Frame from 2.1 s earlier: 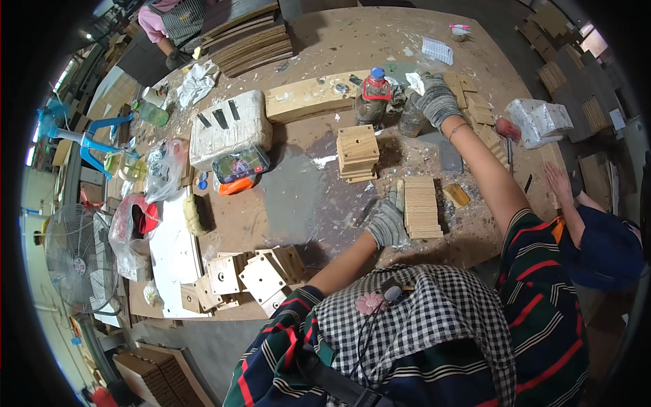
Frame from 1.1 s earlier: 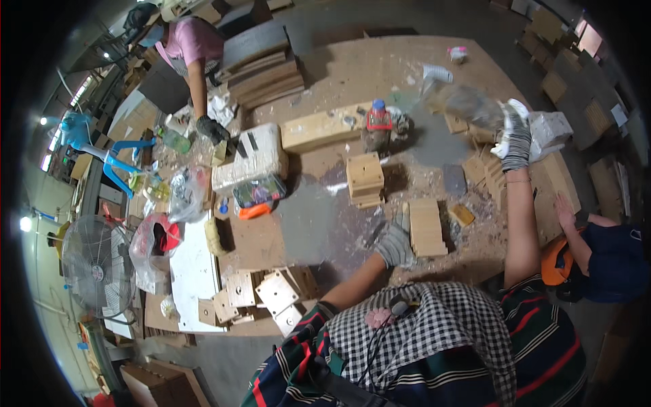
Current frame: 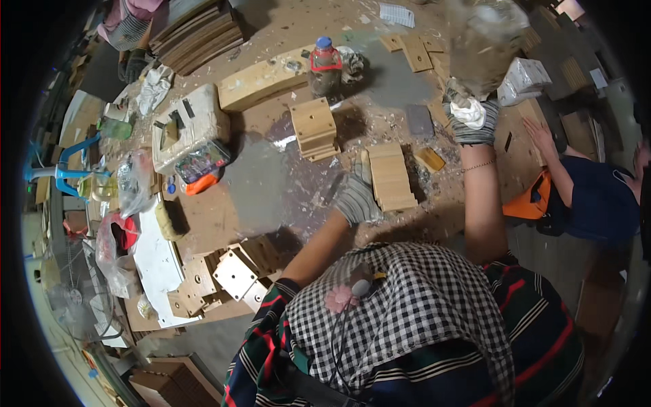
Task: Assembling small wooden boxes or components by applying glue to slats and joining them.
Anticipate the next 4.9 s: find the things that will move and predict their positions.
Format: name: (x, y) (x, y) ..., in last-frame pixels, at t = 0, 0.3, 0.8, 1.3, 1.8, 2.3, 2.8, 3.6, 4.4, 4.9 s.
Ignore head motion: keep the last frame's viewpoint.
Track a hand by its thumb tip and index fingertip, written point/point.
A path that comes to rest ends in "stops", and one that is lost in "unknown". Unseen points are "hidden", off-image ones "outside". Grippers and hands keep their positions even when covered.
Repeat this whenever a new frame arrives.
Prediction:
clear plastic bottle with white cap: (482, 51) (395, 79) (381, 81) stops
white rag: (467, 110) (417, 51) (377, 54) (428, 92) (387, 149) (390, 147) (389, 142) (402, 142) (396, 150) (405, 157)
left hand: (363, 159)/(391, 166) (397, 201)/(388, 164) (391, 206)/(380, 162) (394, 194)/(390, 162) (388, 206)/(374, 159) (399, 205)/(377, 152) (398, 203)/(391, 142) (399, 204)/(389, 144) (400, 212)/(387, 152) (399, 206)/(385, 148)
right hand: (485, 84)/(474, 72) (411, 55)/(416, 42) (373, 62)/(379, 45) (431, 76)/(423, 65) (380, 148)/(383, 139) (388, 149)/(384, 141) (395, 150)/(396, 143) (398, 143)/(401, 138) (397, 151)/(396, 138) (405, 154)/(402, 146)

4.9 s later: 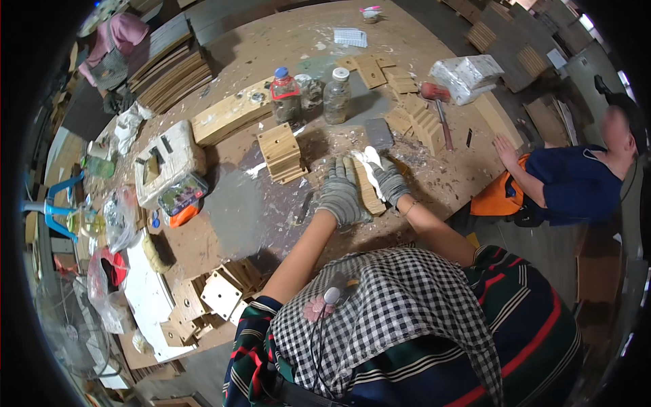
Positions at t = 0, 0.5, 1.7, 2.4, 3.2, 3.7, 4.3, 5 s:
white rag: (370, 166) (367, 163) (383, 193) (411, 197) (383, 199) (392, 192) (376, 186) (362, 163)
right hand: (369, 163)/(366, 156) (363, 162)/(363, 157) (373, 189)/(376, 184) (407, 189)/(406, 188) (382, 201)/(375, 187) (392, 184)/(388, 176) (375, 185)/(371, 173) (357, 155)/(362, 155)

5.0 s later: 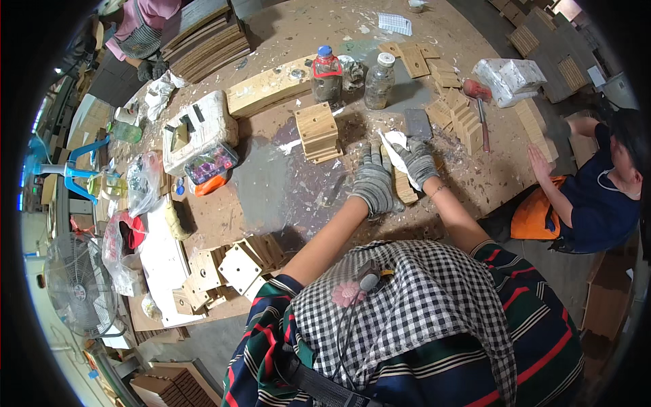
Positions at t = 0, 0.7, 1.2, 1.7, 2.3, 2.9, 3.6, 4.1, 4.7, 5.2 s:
white rag: (397, 153) (413, 185) (420, 186) (397, 151) (410, 189) (422, 163) (408, 176) (408, 164) (398, 168) (399, 151)
right hand: (393, 144)/(398, 145) (417, 187)/(415, 180) (418, 182)/(418, 176) (388, 148)/(398, 146) (404, 188)/(410, 180) (418, 152)/(413, 151) (402, 172)/(412, 168) (404, 160)/(409, 147) (398, 173)/(399, 158) (399, 145)/(399, 142)

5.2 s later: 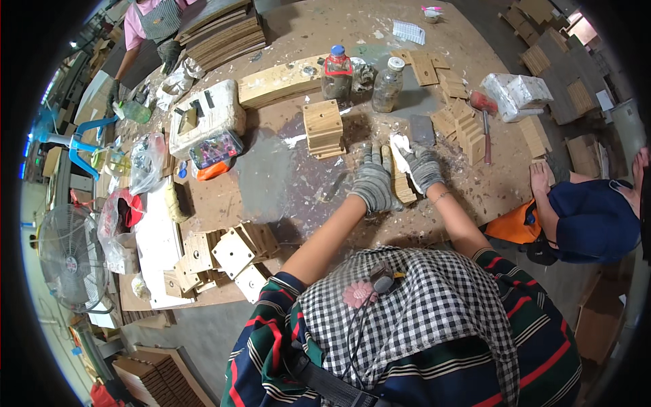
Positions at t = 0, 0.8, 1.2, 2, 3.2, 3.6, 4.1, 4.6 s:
white rag: (402, 155) (401, 158) (410, 183) (393, 146) (401, 163) (399, 161) (406, 183) (409, 188)
right hand: (401, 149)/(402, 146) (400, 153)/(402, 150) (407, 180)/(411, 176) (395, 144)/(401, 142) (401, 159)/(407, 155) (397, 154)/(398, 149) (413, 187)/(403, 173) (406, 192)/(411, 173)

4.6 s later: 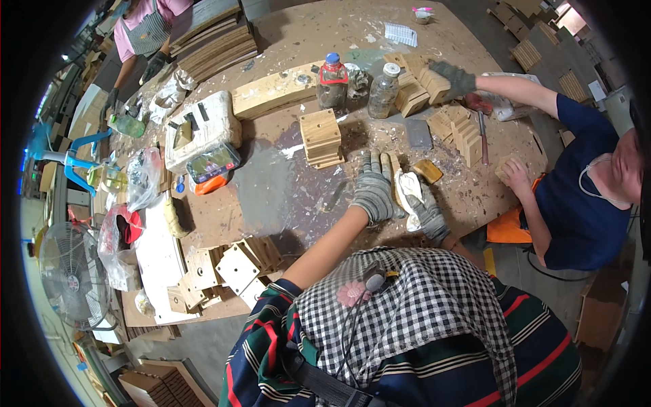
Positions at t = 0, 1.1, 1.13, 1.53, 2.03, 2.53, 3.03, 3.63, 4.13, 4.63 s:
white rag: (409, 193) (422, 182) (416, 182) (406, 189) stops
right hand: (407, 197)/(410, 177) (420, 187)/(425, 172) (414, 189)/(420, 174) (402, 196)/(407, 177) (406, 196)/(415, 176) (408, 191)/(408, 176) stops

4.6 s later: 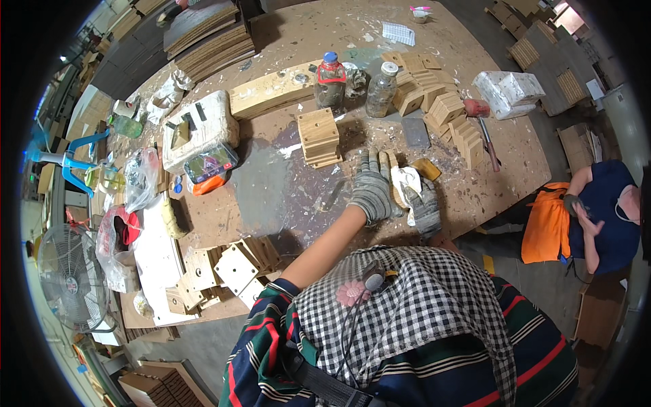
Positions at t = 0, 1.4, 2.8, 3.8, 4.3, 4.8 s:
clear plastic bottle with white cap: (381, 91) (381, 91) (381, 93) (414, 50) (386, 92) (390, 91)
white rag: (406, 187) (371, 62) (374, 66) (469, 63) (381, 68) (390, 54)
right hand: (405, 189)/(408, 172) (381, 63)/(384, 52) (381, 74)/(377, 56) (466, 63)/(459, 56) (384, 76)/(390, 56) (393, 67)/(400, 51)

